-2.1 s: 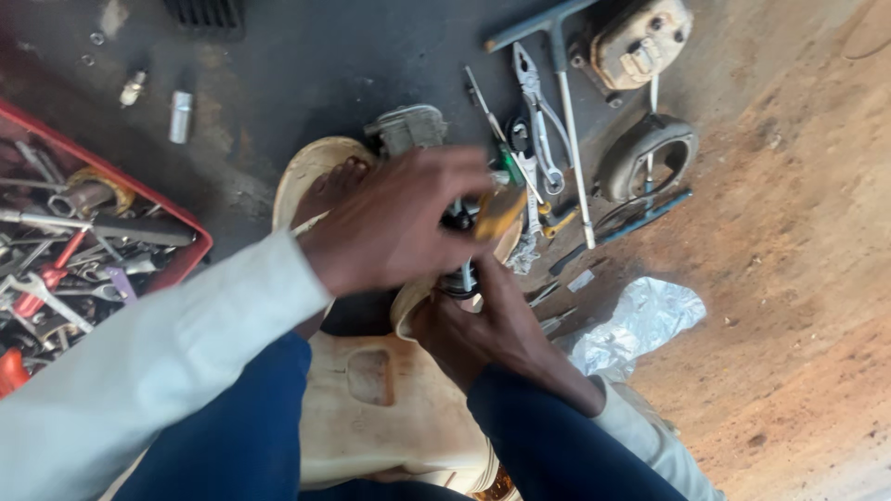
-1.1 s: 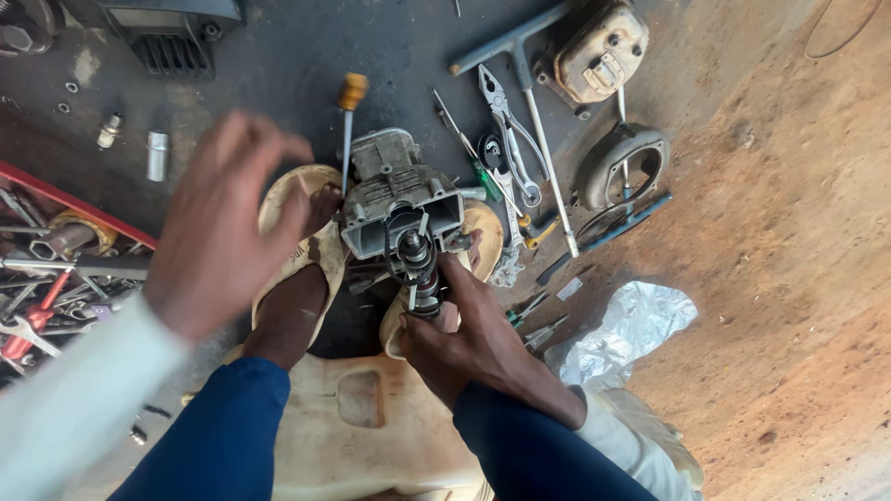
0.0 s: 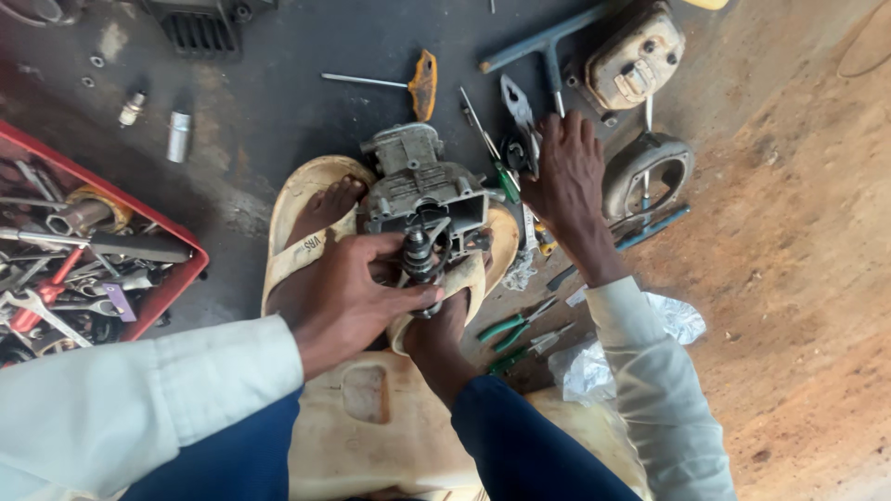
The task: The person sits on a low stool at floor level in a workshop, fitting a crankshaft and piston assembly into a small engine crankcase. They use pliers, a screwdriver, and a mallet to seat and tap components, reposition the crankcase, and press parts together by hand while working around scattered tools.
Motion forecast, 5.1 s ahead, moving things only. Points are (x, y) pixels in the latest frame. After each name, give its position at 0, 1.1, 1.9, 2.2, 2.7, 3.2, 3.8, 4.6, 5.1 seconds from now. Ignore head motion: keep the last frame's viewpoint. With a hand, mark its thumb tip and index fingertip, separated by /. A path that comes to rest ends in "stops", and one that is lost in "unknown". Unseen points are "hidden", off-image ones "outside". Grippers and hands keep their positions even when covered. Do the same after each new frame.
steel combination pliers: (522, 120) (465, 239) (469, 247) (464, 248) (524, 287) (492, 293) (470, 303) (487, 285) (478, 278)
crankshaft and piston assembly: (419, 259) (434, 271) (424, 278) (423, 277) (421, 272) (424, 268) stops
left hand: (438, 293)/(438, 264) (452, 296)/(445, 280) (450, 303)/(419, 292) (444, 304)/(433, 286) (440, 302)/(425, 284) (440, 299)/(426, 290) (443, 297)/(427, 284) (444, 295)/(429, 281) (439, 294)/(434, 278)
right hand: (529, 178)/(544, 120) (530, 261)/(497, 212) (517, 269)/(484, 225) (539, 252)/(518, 220) (555, 330)/(537, 279) (514, 330)/(495, 283) (507, 331)/(478, 283) (506, 328)/(482, 275) (505, 327)/(484, 283)

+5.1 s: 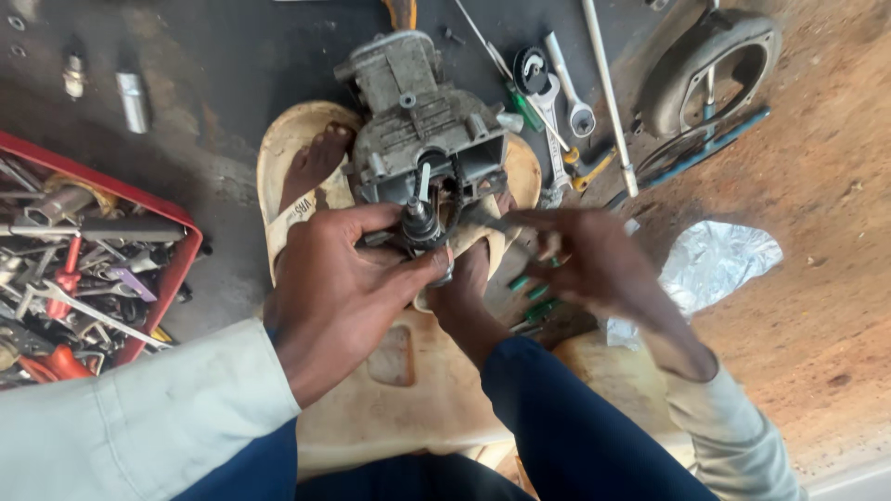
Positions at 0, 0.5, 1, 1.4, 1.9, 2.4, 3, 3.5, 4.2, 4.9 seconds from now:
steel combination pliers: (498, 227) (469, 270) (460, 293) (468, 263) (497, 247) (493, 240) (518, 230) (555, 257) (549, 169) (566, 138)
grey engine crankcase: (419, 122) (419, 122) (419, 122) (419, 122) (419, 122) (419, 122) (419, 122) (419, 122) (433, 69) (474, 81)
crankshaft and piston assembly: (420, 224) (414, 221) (414, 225) (415, 222) (420, 223) (418, 225) (428, 221) (421, 217) (471, 165) (495, 166)
left hand: (441, 259)/(437, 238) (441, 254)/(440, 235) (437, 255)/(439, 233) (439, 254)/(438, 238) (438, 256)/(439, 235) (441, 257)/(438, 241) (443, 255)/(445, 235) (444, 245)/(437, 222) (482, 179)/(466, 168) (426, 172)/(464, 89)
right hand: (535, 277)/(508, 230) (513, 301)/(470, 255) (518, 302)/(466, 270) (508, 295)/(465, 250) (512, 273)/(481, 228) (507, 293)/(465, 250) (532, 274)/(499, 222) (568, 300)/(551, 248) (480, 222)/(536, 175) (519, 207)/(527, 142)

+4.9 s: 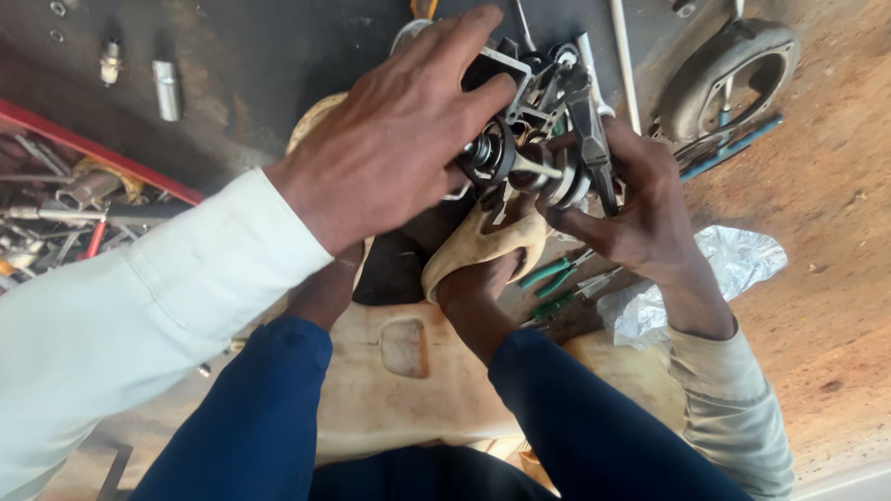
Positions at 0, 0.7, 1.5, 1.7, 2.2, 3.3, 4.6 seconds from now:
steel combination pliers: (592, 139) (562, 169) (600, 191) (547, 207) (548, 214) (540, 226) (581, 204)
grey engine crankcase: (501, 81) (486, 116) (495, 129) (497, 122) (483, 127) (494, 134) (507, 122)
crankshaft and piston assembly: (522, 164) (518, 191) (523, 193) (527, 192) (530, 201) (528, 208) (547, 195)
left hand: (454, 168)/(498, 88) (461, 198)/(491, 132) (492, 201)/(497, 174) (495, 204)/(504, 170) (493, 216)/(515, 173) (494, 226)/(523, 175) (517, 211)/(537, 165)
right hand: (542, 205)/(554, 142) (543, 221)/(557, 163) (574, 244)/(605, 193) (525, 257)/(545, 221) (516, 262)/(526, 234) (505, 271)/(525, 234) (533, 255)/(559, 216)

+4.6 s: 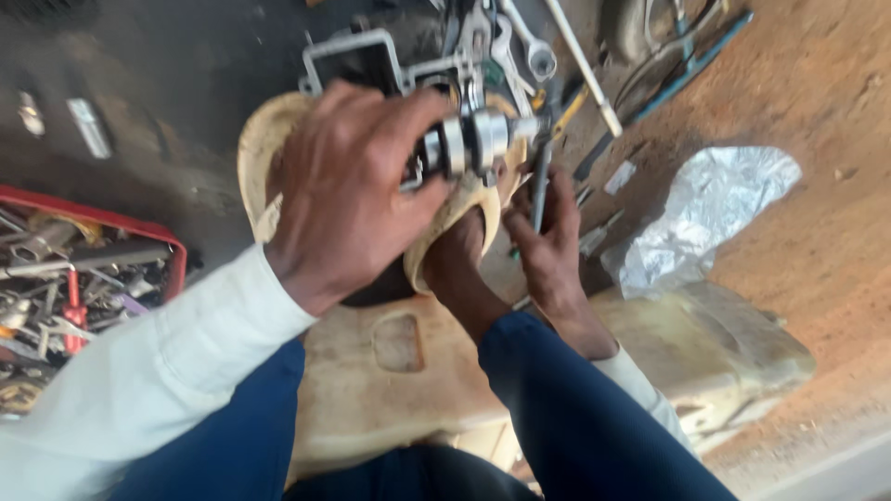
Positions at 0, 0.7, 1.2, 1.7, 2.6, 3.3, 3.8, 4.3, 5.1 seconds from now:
steel combination pliers: (544, 153) (595, 154) (556, 143) (578, 139) (497, 181) (496, 163) (514, 173) (531, 233) (524, 4)
grey engine crankcase: (393, 67) (369, 144) (356, 132) (367, 114) (353, 110) (360, 112) (359, 112) (275, 79) (275, 79)
crankshaft and piston assembly: (469, 141) (430, 226) (433, 197) (448, 192) (450, 174) (449, 180) (454, 178) (517, 199) (342, 136)
left hand: (446, 166)/(446, 110) (401, 258)/(408, 202) (405, 233)/(405, 175) (420, 226)/(420, 156) (423, 210)/(421, 153) (427, 218)/(428, 156) (431, 222)/(429, 156) (496, 204)/(502, 148) (361, 216)/(363, 169)
right hand: (507, 218)/(525, 172) (554, 216)/(571, 181) (531, 208)/(544, 170) (544, 202)/(560, 166) (484, 237)/(494, 195) (473, 224)/(484, 178) (492, 238)/(505, 194) (489, 249)/(492, 197) (521, 78)/outside

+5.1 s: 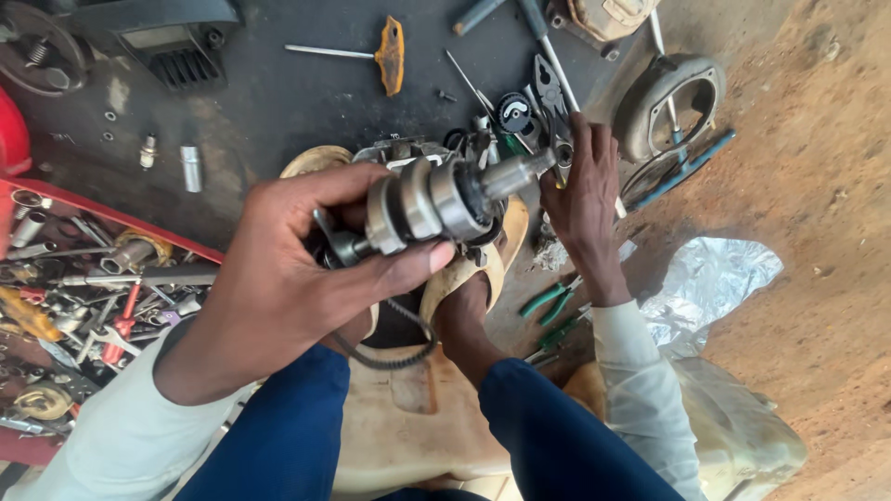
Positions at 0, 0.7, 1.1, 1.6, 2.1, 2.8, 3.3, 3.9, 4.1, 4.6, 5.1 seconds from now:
crankshaft and piston assembly: (429, 203) (389, 217) (389, 219) (395, 233) (401, 228) (410, 238) (416, 234) (414, 222) (417, 222) (422, 218) (432, 209)
black toothed timing belt: (386, 355) (343, 421) (382, 422) (409, 401) (409, 411) (404, 396) (410, 399) (404, 381) (400, 367) (403, 378) (397, 361)
left hand: (437, 262)/(438, 228) (356, 259)/(382, 235) (394, 285)/(417, 249) (431, 337)/(439, 230) (439, 335)/(446, 236) (454, 329)/(453, 228) (463, 327)/(456, 231) (463, 300)/(458, 212) (464, 290)/(445, 205) (469, 299)/(457, 208) (470, 275)/(445, 194)
right hand: (544, 164)/(574, 97) (490, 344)/(492, 246) (495, 369)/(510, 268) (480, 356)/(518, 274) (493, 346)/(539, 282) (497, 323)/(552, 276) (497, 317)/(556, 266) (518, 258)/(555, 240) (489, 261)/(546, 240) (486, 255)/(544, 239) (474, 265)/(528, 218)

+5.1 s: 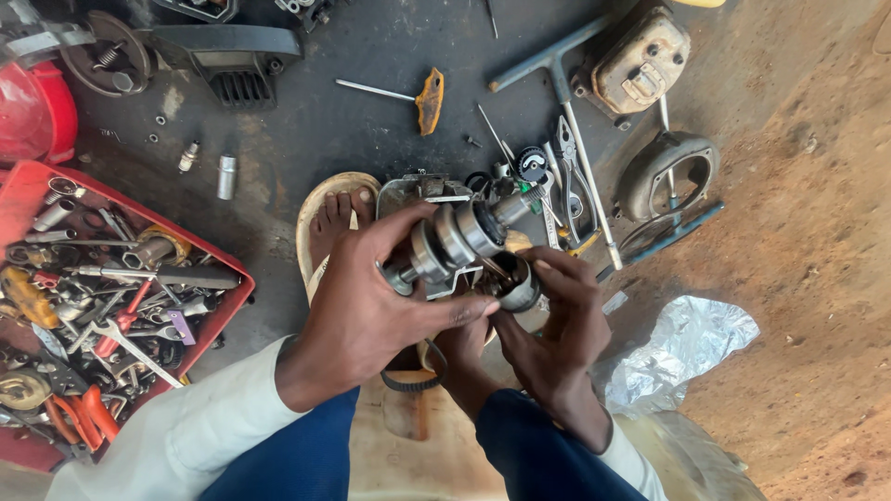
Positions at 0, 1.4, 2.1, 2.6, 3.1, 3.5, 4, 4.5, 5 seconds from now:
crankshaft and piston assembly: (457, 244) (532, 288) (555, 316) (565, 326) (573, 325) (560, 327) (567, 296) (558, 284) (547, 282)
black toothed timing belt: (414, 381) hidden (519, 313) (527, 326) (497, 311) (478, 301) (505, 292) (501, 284) (493, 285)
left hand: (491, 309)/(474, 233) (517, 340)/(550, 255) (526, 355)/(537, 290) (524, 355)/(555, 294) (519, 362)/(548, 311) (487, 321)/(508, 286) (476, 297)/(510, 265) (436, 275)/(460, 248) (435, 278)/(456, 244)
right hand: (484, 300)/(541, 262) (541, 316)/(540, 258) (543, 331)/(570, 286) (544, 338)/(570, 293) (542, 344)/(570, 296) (544, 342)/(582, 294) (565, 329)/(589, 277) (558, 312)/(578, 273) (554, 312)/(569, 272)

